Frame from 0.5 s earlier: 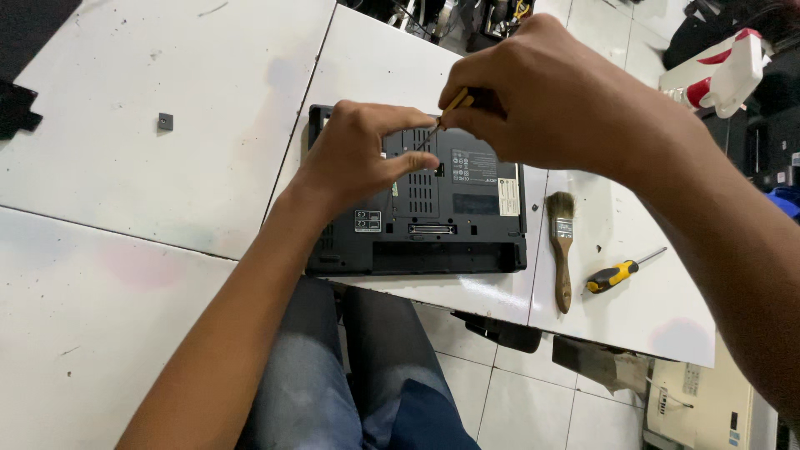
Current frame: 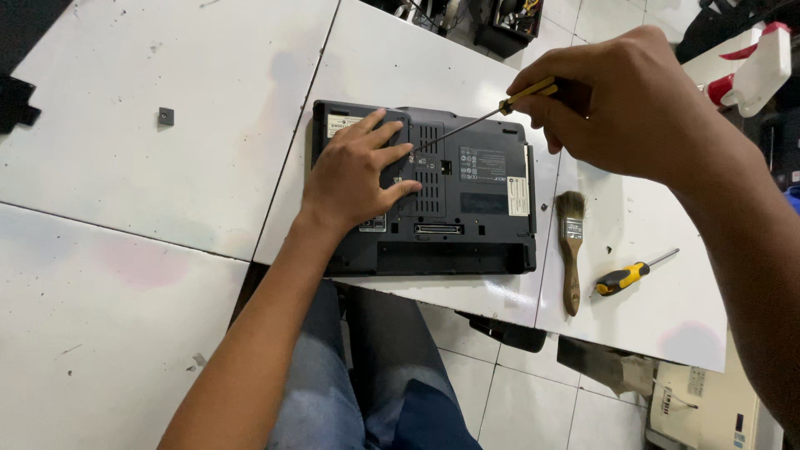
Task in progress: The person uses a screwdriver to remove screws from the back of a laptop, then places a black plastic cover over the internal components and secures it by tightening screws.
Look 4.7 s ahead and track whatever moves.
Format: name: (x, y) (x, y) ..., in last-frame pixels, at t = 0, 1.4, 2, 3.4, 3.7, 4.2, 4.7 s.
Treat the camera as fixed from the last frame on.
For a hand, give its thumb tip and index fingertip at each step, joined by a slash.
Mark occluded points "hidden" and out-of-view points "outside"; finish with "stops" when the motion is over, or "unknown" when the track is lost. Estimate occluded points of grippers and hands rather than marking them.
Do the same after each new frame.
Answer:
long screwdriver with yellow and black striped handle: (500, 109) (470, 108) (503, 112) (485, 114) (474, 118) (472, 110) (465, 102)
left hand: (418, 189)/(409, 147) (470, 130)/(458, 130) (468, 140)/(479, 123) (364, 152)/(356, 113) (364, 149)/(356, 111) (366, 151)/(357, 113) (391, 166)/(398, 134)
right hand: (518, 100)/(513, 99) (463, 64)/(528, 117) (511, 122)/(510, 101) (492, 104)/(503, 114) (488, 118)/(491, 109) (481, 90)/(491, 89) (469, 71)/(483, 86)

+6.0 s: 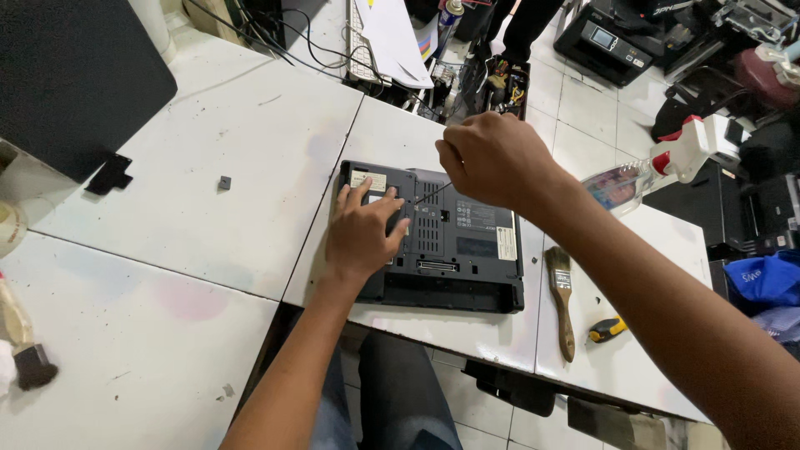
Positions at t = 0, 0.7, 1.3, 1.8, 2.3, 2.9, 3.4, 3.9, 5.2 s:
long screwdriver with yellow and black striped handle: (450, 184) (461, 173) (452, 175) (479, 150) (471, 162) (467, 158) (455, 169) (450, 173) (445, 173)
left hand: (404, 219)/(403, 199) (446, 184)/(454, 178) (446, 186)/(449, 175) (410, 224)/(409, 196) stops
right hand: (440, 147)/(456, 168) (463, 161)/(464, 149) (454, 167)/(457, 160) (484, 143)/(484, 135) (477, 156)/(474, 147) (471, 152)/(468, 146) (461, 168)/(455, 163) (458, 172)/(456, 172) (452, 172)/(453, 168)

